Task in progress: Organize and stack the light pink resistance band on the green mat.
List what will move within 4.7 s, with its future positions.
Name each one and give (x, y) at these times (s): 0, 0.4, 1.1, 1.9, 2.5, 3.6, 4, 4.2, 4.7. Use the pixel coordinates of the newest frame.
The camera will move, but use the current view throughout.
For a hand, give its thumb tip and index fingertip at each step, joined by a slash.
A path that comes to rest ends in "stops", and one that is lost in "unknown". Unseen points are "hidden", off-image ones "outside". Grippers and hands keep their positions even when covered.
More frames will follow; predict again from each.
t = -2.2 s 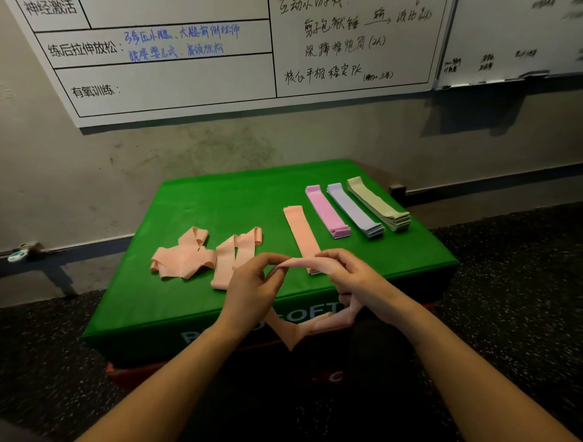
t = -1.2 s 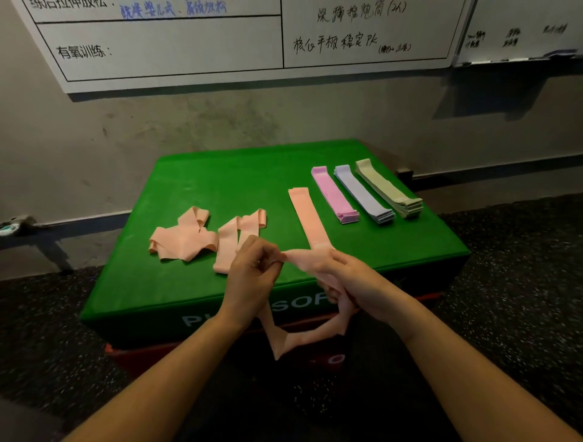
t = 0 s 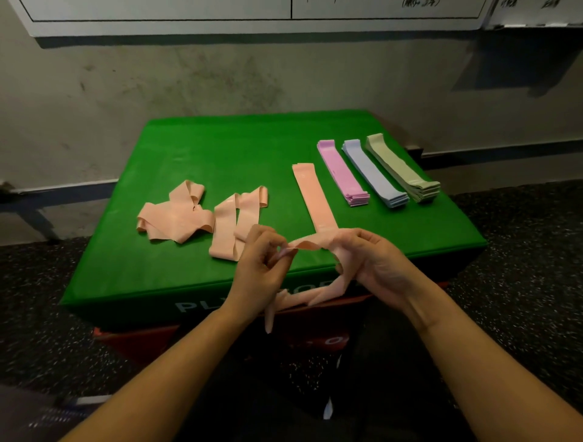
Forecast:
light pink resistance band: (323, 244) (335, 256) (353, 269) (329, 281) (344, 283) (324, 250) (315, 241) (323, 236) (313, 240)
left hand: (291, 250)/(287, 249) (328, 287)/(322, 273) (342, 253)/(346, 242) (341, 239)/(329, 236) (357, 257)/(353, 245) (291, 230)/(293, 240) (283, 208)/(284, 212) (289, 218)/(289, 227) (271, 191)/(276, 197)
right hand: (338, 239)/(334, 243) (345, 222)/(333, 231) (344, 232)/(316, 232) (341, 249)/(337, 242) (348, 237)/(345, 242) (365, 247)/(355, 258) (354, 268)/(355, 264) (368, 244)/(360, 247) (348, 253)/(340, 260)

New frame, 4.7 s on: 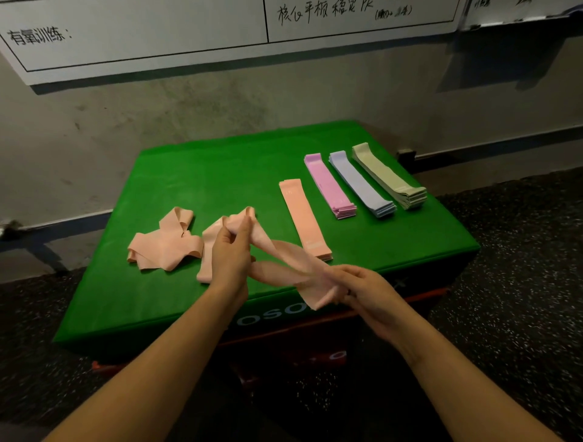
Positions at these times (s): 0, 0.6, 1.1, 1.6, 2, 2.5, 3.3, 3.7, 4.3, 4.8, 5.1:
light pink resistance band: (291, 261) (295, 248) (303, 254) (302, 259) (300, 245) (300, 256) (288, 251) (291, 262) (286, 261) (290, 257) (285, 252)
left hand: (246, 216)/(254, 220) (256, 212)/(262, 220) (260, 218)/(263, 228) (255, 215)/(262, 222) (241, 218)/(249, 219) (242, 214)/(249, 216) (244, 221)/(249, 233) (243, 215)/(248, 219) (238, 217)/(243, 224) (238, 213)/(241, 218) (239, 199)/(242, 207)
right hand: (325, 273)/(320, 280) (332, 268)/(335, 265) (344, 253)/(323, 253) (330, 268)/(330, 269) (348, 263)/(329, 261) (347, 269)/(340, 272) (340, 281)/(339, 247) (318, 298)/(331, 270) (321, 284)/(328, 281) (337, 287)/(331, 258) (327, 289)/(324, 267)

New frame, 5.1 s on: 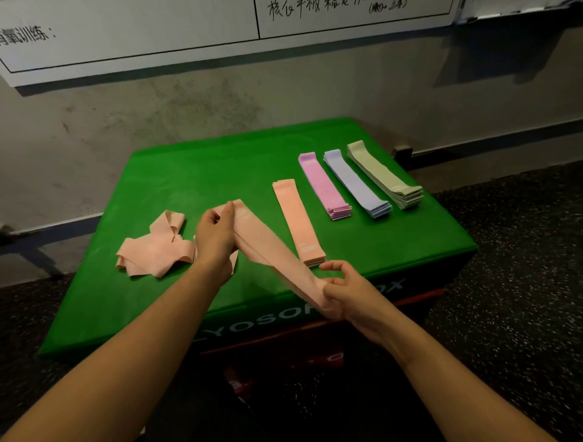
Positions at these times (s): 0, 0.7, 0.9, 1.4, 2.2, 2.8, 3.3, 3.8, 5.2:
light pink resistance band: (276, 257) (276, 258) (279, 260) (286, 231) (298, 216) (299, 222) (292, 213) stops
light pink resistance band: (233, 260) (233, 260) (233, 260) (233, 260) (233, 260) (233, 260) (233, 260) (220, 248) (244, 243)
left hand: (228, 203)/(231, 211) (223, 213)/(227, 222) (227, 213)/(231, 217) (246, 180)/(244, 184) (287, 181)/(271, 178) (290, 183)/(283, 182) (262, 191)/(262, 189) (211, 256)/(208, 249) (251, 274)/(245, 250)
right hand: (320, 295)/(317, 272) (342, 266)/(343, 247) (335, 272)/(326, 255) (320, 293)/(313, 261) (313, 244)/(307, 235) (311, 257)/(307, 255) (314, 249)/(310, 246) (261, 247)/(254, 240) (246, 233)/(244, 225)

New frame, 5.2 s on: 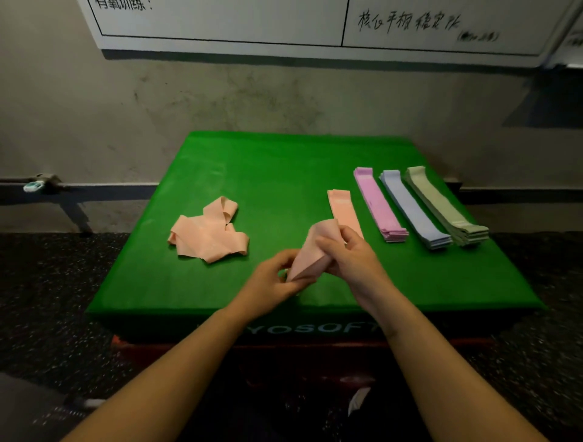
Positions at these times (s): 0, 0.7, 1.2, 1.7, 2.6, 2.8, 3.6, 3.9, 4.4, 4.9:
light pink resistance band: (315, 250) (400, 338) (403, 377) (359, 385) (402, 381) (396, 387) (398, 363) (383, 325) (378, 288) (366, 228)
left hand: (311, 281)/(309, 256) (337, 310)/(349, 307) (347, 299)/(352, 308) (367, 302)/(373, 308) (379, 337)/(383, 334) (379, 320)/(387, 321) (378, 289)/(368, 270) (381, 278)/(380, 272) (382, 248)/(391, 245) (357, 184)/(366, 183)
right hand: (318, 239)/(317, 230) (398, 265)/(396, 266) (412, 313)/(405, 302) (374, 339)/(384, 307) (402, 308)/(405, 314) (376, 331)/(376, 326) (393, 285)/(384, 282) (395, 266)/(390, 266) (401, 219)/(391, 226) (372, 264)/(373, 264)

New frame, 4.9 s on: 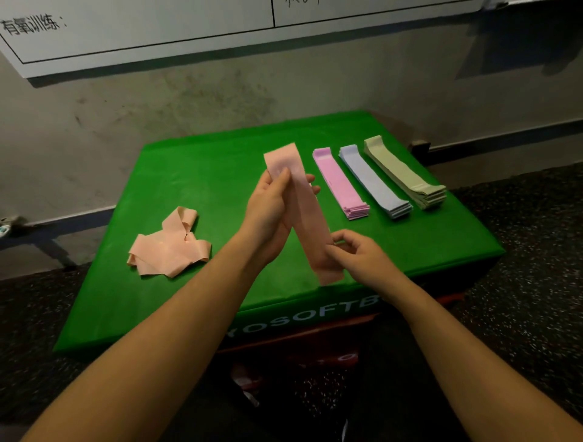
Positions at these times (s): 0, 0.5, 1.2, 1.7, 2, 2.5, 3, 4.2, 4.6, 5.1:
light pink resistance band: (305, 214) (307, 197) (318, 201) (311, 214) (312, 218) (301, 207) stops
light pink resistance band: (173, 252) (173, 252) (173, 252) (173, 252) (173, 252) (173, 252) (173, 252) (210, 238) (227, 252) (238, 263)
light pink resistance band: (178, 224) (178, 224) (178, 224) (178, 224) (178, 224) (178, 224) (178, 224) (166, 237) (170, 238) (173, 241)
left hand: (288, 172)/(297, 169) (274, 154)/(281, 147) (291, 166)/(290, 156) (294, 180)/(290, 173) (298, 186)/(295, 178) (277, 188)/(275, 179) (198, 251)/(195, 242) (192, 263)/(190, 261) (193, 266)/(189, 260) (195, 271)/(191, 253)
right hand: (323, 248)/(323, 248) (347, 249)/(350, 235) (344, 247)/(338, 240) (328, 257)/(324, 250) (325, 260)/(326, 256) (330, 244)/(327, 244) (270, 235)/(262, 228) (221, 225)/(226, 223) (210, 233)/(221, 229) (254, 264)/(256, 264)

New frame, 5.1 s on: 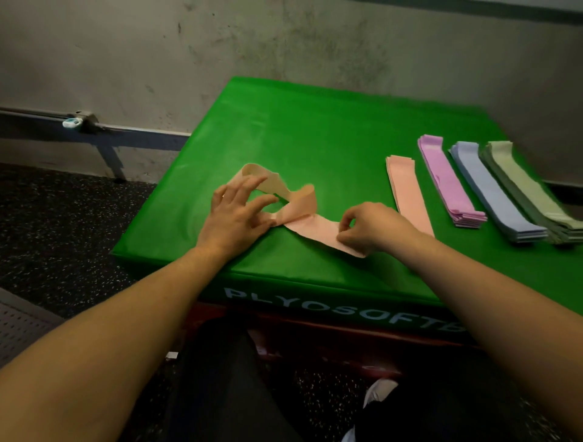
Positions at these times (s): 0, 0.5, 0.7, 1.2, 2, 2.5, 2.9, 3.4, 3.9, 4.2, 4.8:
light pink resistance band: (319, 230) (355, 252) (365, 260) (363, 265) (361, 307) (400, 306) (406, 303) (408, 297) (432, 259) (444, 217) (438, 187)
light pink resistance band: (260, 180) (259, 192) (259, 192) (259, 192) (259, 192) (259, 192) (259, 192) (259, 192) (259, 192) (259, 192) hidden
left hand: (272, 222)/(272, 201) (318, 235)/(316, 211) (348, 252)/(340, 229) (341, 231)/(344, 229) (375, 213)/(371, 214) (425, 268)/(418, 273) (424, 259)/(432, 236) (433, 253)/(416, 211) (462, 208)/(473, 199) (454, 160)/(453, 150) (420, 131)/(425, 122)
right hand: (341, 237)/(342, 237) (357, 224)/(353, 212) (364, 222)/(363, 210) (388, 225)/(388, 229) (381, 246)/(380, 246) (439, 232)/(449, 222) (445, 239)/(425, 237) (460, 234)/(453, 228) (499, 192)/(465, 197) (455, 248)/(473, 231) (473, 261)/(464, 236)

